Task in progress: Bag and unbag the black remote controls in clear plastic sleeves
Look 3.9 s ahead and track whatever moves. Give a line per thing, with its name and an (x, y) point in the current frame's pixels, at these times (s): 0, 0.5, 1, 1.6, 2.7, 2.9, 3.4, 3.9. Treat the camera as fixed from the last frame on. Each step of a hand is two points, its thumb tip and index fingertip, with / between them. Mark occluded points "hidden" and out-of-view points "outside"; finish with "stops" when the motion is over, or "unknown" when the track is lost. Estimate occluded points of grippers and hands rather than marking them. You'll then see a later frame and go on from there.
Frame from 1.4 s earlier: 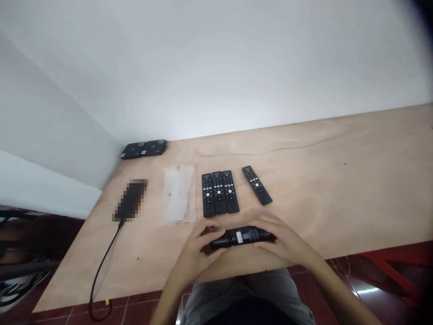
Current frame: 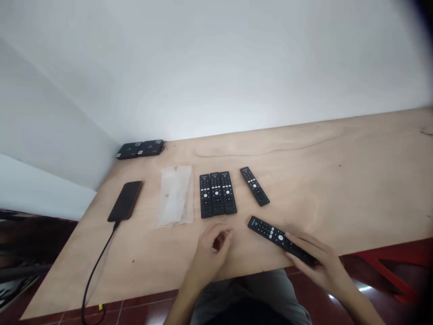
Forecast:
black remote control: (281, 240) (262, 222) (243, 203) (240, 196) (238, 192) stops
black remote control: (254, 186) (254, 186) (254, 186) (254, 186) (254, 186) (254, 186) (255, 189) (261, 202)
left hand: (229, 233)/(233, 231) (214, 232)/(219, 225) (225, 238)/(226, 215) (226, 236)/(225, 216) (222, 232)/(221, 214) (220, 231)/(218, 213) (220, 231)/(219, 215) (218, 231)/(220, 217)
right hand: (290, 253)/(283, 236) (268, 244)/(266, 218) (244, 227)/(243, 204) (244, 219)/(240, 203) (242, 214)/(240, 201) (252, 207)/(250, 198) (258, 208)/(254, 199) (269, 218)/(266, 211)

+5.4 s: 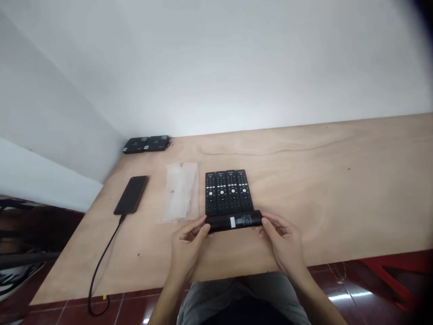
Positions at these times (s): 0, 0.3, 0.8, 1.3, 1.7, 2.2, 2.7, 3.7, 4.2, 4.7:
black remote control: (234, 221) (233, 222) (233, 222) (230, 234) (233, 242) (234, 243) (235, 238) (242, 235) (241, 236) (238, 239)
black battery cover: (216, 223) (216, 223) (216, 224) (211, 239) (215, 242) (216, 241) (216, 240) (208, 238) (212, 239) (220, 240)
left hand: (208, 224)/(205, 217) (207, 225)/(206, 220) (208, 225)/(206, 222) (219, 232)/(218, 228) (227, 240)/(229, 232) (228, 242)/(230, 230) (222, 246)/(227, 226) (209, 248)/(209, 230) (212, 247)/(217, 229) (224, 247)/(230, 233)
right hand: (263, 218)/(260, 214) (262, 221)/(259, 215) (262, 220)/(259, 216) (256, 227)/(252, 216) (243, 249)/(237, 231) (243, 250)/(238, 234) (243, 245)/(237, 228) (249, 242)/(243, 224) (248, 243)/(242, 227) (246, 248)/(240, 232)

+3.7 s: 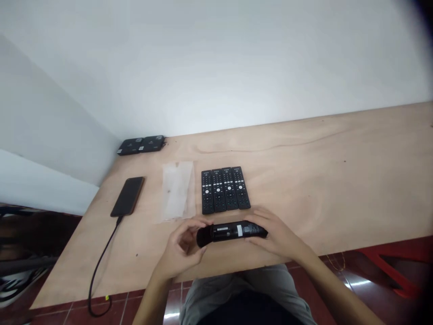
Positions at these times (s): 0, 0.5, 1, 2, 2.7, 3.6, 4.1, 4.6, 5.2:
black remote control: (238, 231) (237, 232) (235, 235) (284, 212) (258, 191) (250, 187) stops
clear plastic sleeve: hidden hidden hidden hidden hidden hidden hidden (181, 190) (215, 228)
black battery cover: (204, 236) (209, 237) (216, 237) hidden hidden hidden hidden hidden hidden
left hand: (206, 246)/(205, 228) (209, 244)/(213, 226) (221, 243)/(227, 230) (226, 243)/(230, 228) (225, 239)/(227, 242) (226, 239)/(228, 242) (171, 218)/(177, 210) (180, 216)/(184, 214) (237, 253)/(238, 268)
right hand: (246, 238)/(239, 220) (245, 239)/(238, 223) (242, 244)/(237, 228) (291, 215)/(286, 220) (264, 190)/(260, 181) (258, 185)/(257, 183) (264, 195)/(264, 198) (264, 196)/(264, 199) (244, 246)/(238, 220)

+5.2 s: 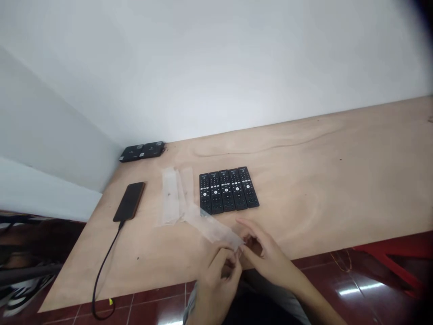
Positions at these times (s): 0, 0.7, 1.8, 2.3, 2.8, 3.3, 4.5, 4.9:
black remote control: (205, 194) (205, 194) (205, 194) (213, 215) (255, 235) (264, 233) (258, 235) (238, 239)
clear plastic sleeve: (213, 229) (224, 246) (183, 253) (162, 256) (177, 242) (198, 236) (208, 246) (213, 248)
left hand: (234, 254)/(235, 268) (240, 257)/(247, 232) (210, 253)/(210, 237) (189, 254)/(189, 238) (204, 245)/(206, 229) (222, 244)/(225, 229) (238, 249)/(242, 232) (243, 248)/(247, 228)
right hand: (241, 247)/(236, 221) (255, 238)/(247, 226) (228, 224)/(214, 219) (223, 246)/(217, 243) (267, 245)/(256, 233) (276, 240)/(267, 230) (270, 243)/(261, 233) (261, 239)/(256, 218)

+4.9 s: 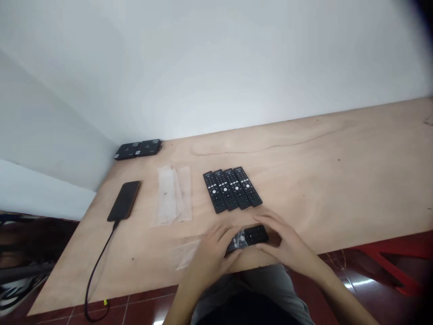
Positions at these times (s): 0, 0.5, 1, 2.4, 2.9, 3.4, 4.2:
black remote control: (236, 189) (236, 189) (236, 189) (236, 189) (236, 189) (235, 187) (242, 180)
black remote control: (248, 187) (248, 187) (248, 187) (248, 187) (248, 187) (246, 185) (254, 180)
black remote control: (235, 240) (228, 242) (220, 244) (210, 235) (205, 227) (203, 201) (203, 187)
clear plastic sleeve: (210, 248) (208, 249) (217, 244) (211, 239) (205, 232) (202, 203) (203, 189)
left hand: (240, 248)/(245, 229) (240, 246)/(244, 232) (245, 248)/(251, 228) (211, 236)/(214, 222) (211, 230)/(209, 214) (214, 202)/(208, 185) (217, 191)/(211, 177)
right hand: (259, 240)/(253, 218) (259, 230)/(252, 223) (252, 235)/(247, 222) (223, 272)/(221, 278) (220, 269)/(210, 266) (239, 214)/(230, 199) (243, 203)/(240, 185)

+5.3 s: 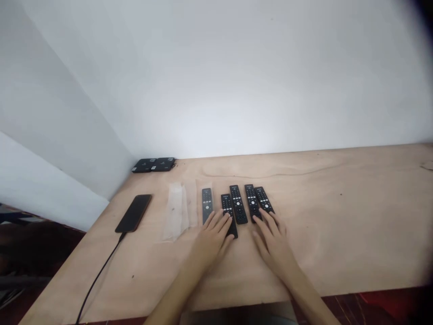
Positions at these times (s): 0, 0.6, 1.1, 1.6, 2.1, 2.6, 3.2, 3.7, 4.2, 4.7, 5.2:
black remote control: (229, 216) (244, 249) (250, 254) (253, 250) (277, 250) (279, 254) (272, 258) (270, 258) (268, 258) stops
clear plastic sleeve: hidden (173, 214) (174, 214) (175, 223) (204, 249) (207, 251) (212, 251) (205, 252) (203, 256) (205, 257) (204, 262)
left hand: (232, 236)/(235, 219) (226, 264)/(238, 246) (169, 238)/(174, 232) (186, 243)/(189, 238) (235, 261)/(239, 263) (236, 263)/(240, 262) (238, 268)/(245, 264) (224, 273)/(236, 253) (228, 273)/(236, 255) (232, 275)/(239, 256) (235, 278)/(243, 254)
right hand: (256, 232)/(253, 218) (255, 270)/(249, 250) (259, 274)/(253, 250) (258, 262)/(251, 242) (282, 260)/(274, 240) (280, 267)/(271, 252) (273, 272)/(264, 256) (272, 269)/(264, 256) (273, 269)/(265, 254) (272, 269)/(264, 255) (270, 271)/(262, 255)

